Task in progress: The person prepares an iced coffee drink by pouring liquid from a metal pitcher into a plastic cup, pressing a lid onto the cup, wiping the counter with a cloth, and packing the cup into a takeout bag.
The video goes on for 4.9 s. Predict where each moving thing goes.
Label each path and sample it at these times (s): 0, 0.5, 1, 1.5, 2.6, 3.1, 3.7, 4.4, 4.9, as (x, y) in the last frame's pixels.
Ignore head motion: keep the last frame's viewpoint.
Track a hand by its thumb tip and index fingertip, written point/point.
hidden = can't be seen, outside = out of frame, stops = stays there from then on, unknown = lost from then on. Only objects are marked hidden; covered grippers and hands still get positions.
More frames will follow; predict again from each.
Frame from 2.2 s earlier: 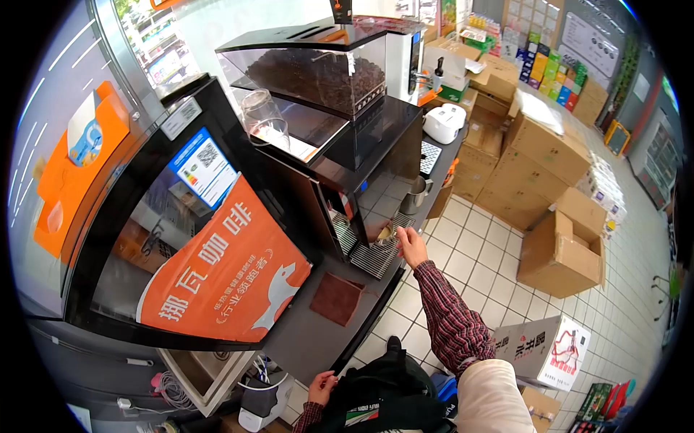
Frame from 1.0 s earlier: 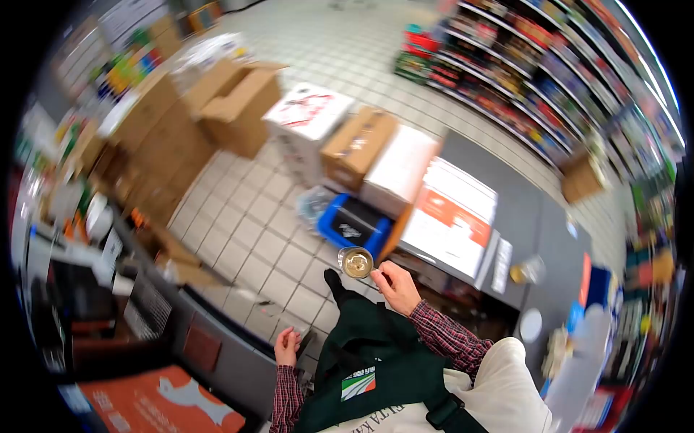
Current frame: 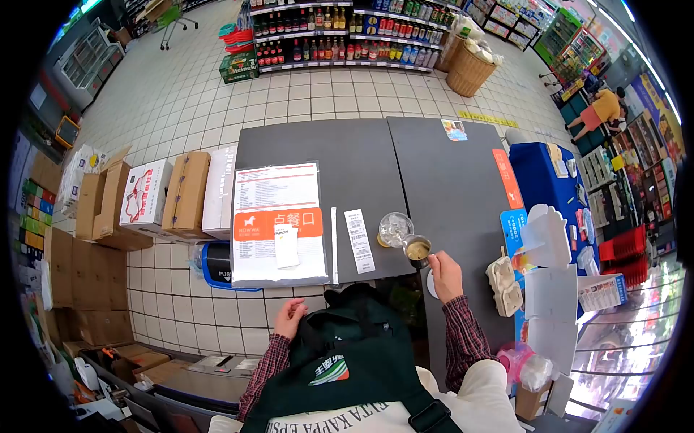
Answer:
small metal pitcher: (418, 251) (416, 245) (414, 243) (418, 245) (418, 242) (415, 241) (404, 237) (423, 240) (217, 246)
left hand: (302, 307)/(302, 300) (302, 311)/(301, 305) (299, 313)/(299, 307) (299, 311)/(299, 305) (302, 315)/(301, 309) (301, 316)/(301, 310) (300, 323)/(298, 317) (296, 320)/(294, 315) (264, 327)/(264, 325)
right hand: (433, 257)/(435, 264) (427, 243)/(435, 248) (423, 237)/(434, 241) (433, 243)/(439, 249) (421, 233)/(433, 236) (413, 230)/(427, 232) (396, 232)/(410, 231) (437, 234)/(445, 243) (233, 242)/(246, 253)

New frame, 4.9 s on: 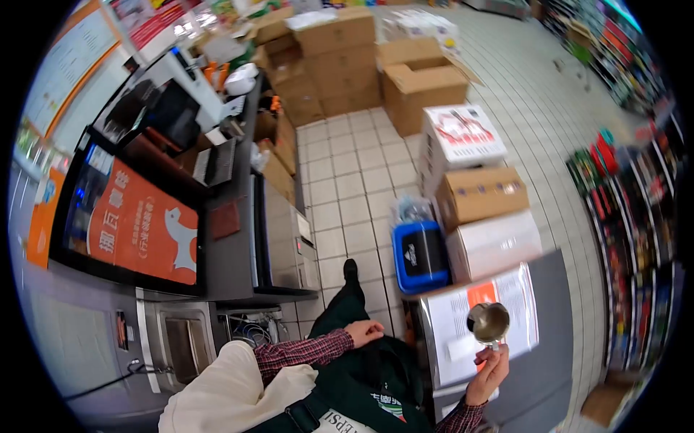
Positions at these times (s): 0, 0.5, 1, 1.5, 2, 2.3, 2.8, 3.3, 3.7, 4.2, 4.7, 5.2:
small metal pitcher: (488, 323) (309, 122) (248, 72) (221, 65) (214, 70) (213, 72) (214, 74) (217, 77) (218, 80) (218, 76) (218, 76) (227, 95)
left hand: (381, 335)/(381, 329) (314, 182)/(315, 180) (216, 68)/(214, 66) (190, 46)/(186, 45) (186, 52)/(184, 49) (185, 55)/(183, 51) (186, 53)/(185, 49) (185, 54)/(184, 49) (185, 55)/(184, 49) (188, 54)/(184, 50) (188, 47)/(185, 43) (248, 90)/(241, 95)
right hand: (498, 350)/(485, 357) (326, 121)/(327, 135) (259, 67)/(262, 74) (228, 60)/(233, 65) (221, 65)/(226, 68) (219, 66)/(224, 70) (219, 67)/(224, 71) (222, 70)/(228, 73) (223, 73)/(229, 76) (223, 70)/(229, 73) (224, 69)/(230, 73) (232, 82)/(238, 82)

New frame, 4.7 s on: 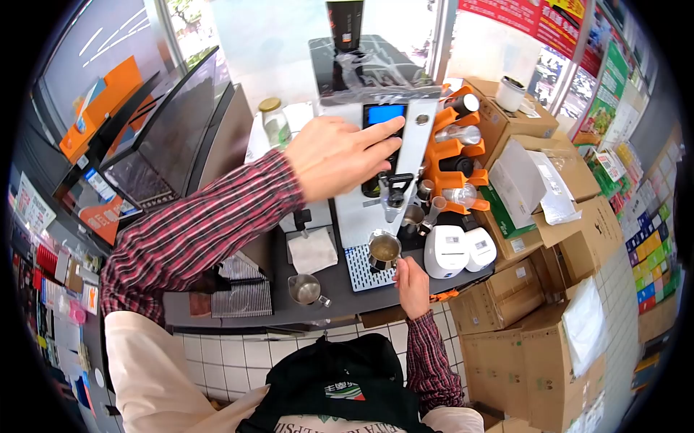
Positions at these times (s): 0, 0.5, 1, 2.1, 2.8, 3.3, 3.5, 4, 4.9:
small metal pitcher: (384, 251) (292, 315) (157, 366) (89, 382) (98, 403) stops
left hand: (379, 166)/(392, 142) (251, 379)/(254, 360) (183, 405)/(174, 393) (117, 388)/(118, 392) (119, 413)/(123, 420) (113, 401)/(117, 407) (112, 400)/(116, 407) (116, 401)/(120, 409) (118, 403)/(123, 411)
right hand: (402, 260)/(399, 273) (315, 323)/(321, 333) (161, 360)/(170, 368) (85, 373)/(90, 373) (93, 401)/(92, 395) stops

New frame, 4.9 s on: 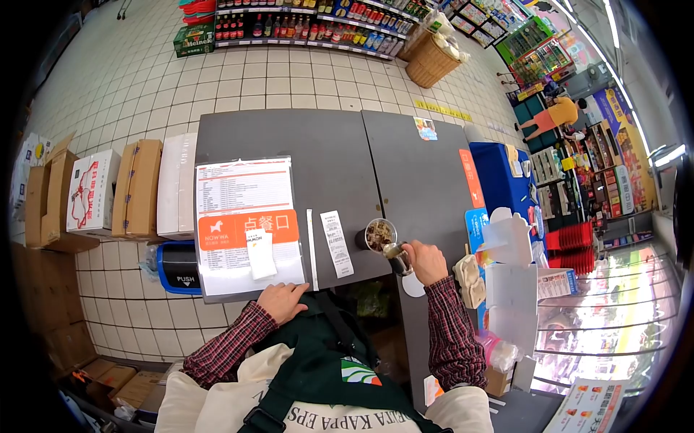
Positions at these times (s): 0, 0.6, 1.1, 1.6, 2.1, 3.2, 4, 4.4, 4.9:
right hand: (405, 245)/(416, 253) (405, 243)/(417, 252) (419, 244)/(422, 257) (406, 243)/(417, 251) (408, 240)/(418, 248) (419, 268)/(414, 282) (420, 263)/(417, 273) (425, 256)/(424, 259) (422, 257)/(425, 260)

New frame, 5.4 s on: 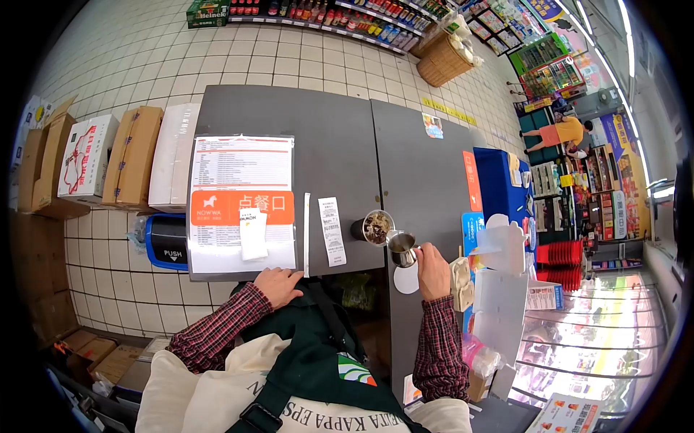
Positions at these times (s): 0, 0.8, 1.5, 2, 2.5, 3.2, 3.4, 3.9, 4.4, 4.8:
small metal pitcher: (402, 248) (419, 243) (416, 235) stops
round white paper sheet: (408, 278) (408, 278) (408, 278) (408, 278) (406, 278) (430, 284) (423, 262) (380, 225) stops
left hand: (301, 294)/(300, 273) (301, 291)/(299, 272) (315, 294)/(320, 277) (333, 300)/(332, 281) (348, 308)/(347, 290) (340, 293)/(338, 276) (351, 258)/(347, 243) (357, 220)/(342, 214) (351, 222)/(343, 220) (346, 225)/(341, 221)
right hand: (418, 250)/(424, 253) (427, 258)/(422, 261) (408, 257)/(412, 253) (413, 281)/(423, 279) (411, 282)/(413, 283) (434, 283)/(430, 285) (424, 263)/(418, 263) (388, 230)/(392, 229) (399, 236)/(413, 224) (361, 228)/(378, 201)

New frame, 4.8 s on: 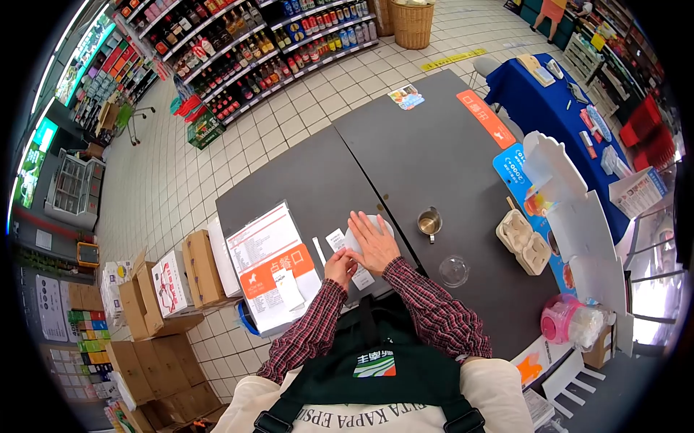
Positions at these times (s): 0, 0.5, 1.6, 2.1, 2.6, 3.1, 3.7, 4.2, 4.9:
clear plastic cup lid: (453, 271) (453, 271) (384, 290) (375, 284) (408, 227) (410, 229) (369, 240) stops
left hand: (349, 250)/(348, 247) (348, 250)/(347, 247) (368, 290)/(385, 300) (355, 281)/(357, 276) (346, 243)/(348, 243) (353, 248)/(351, 247) stops

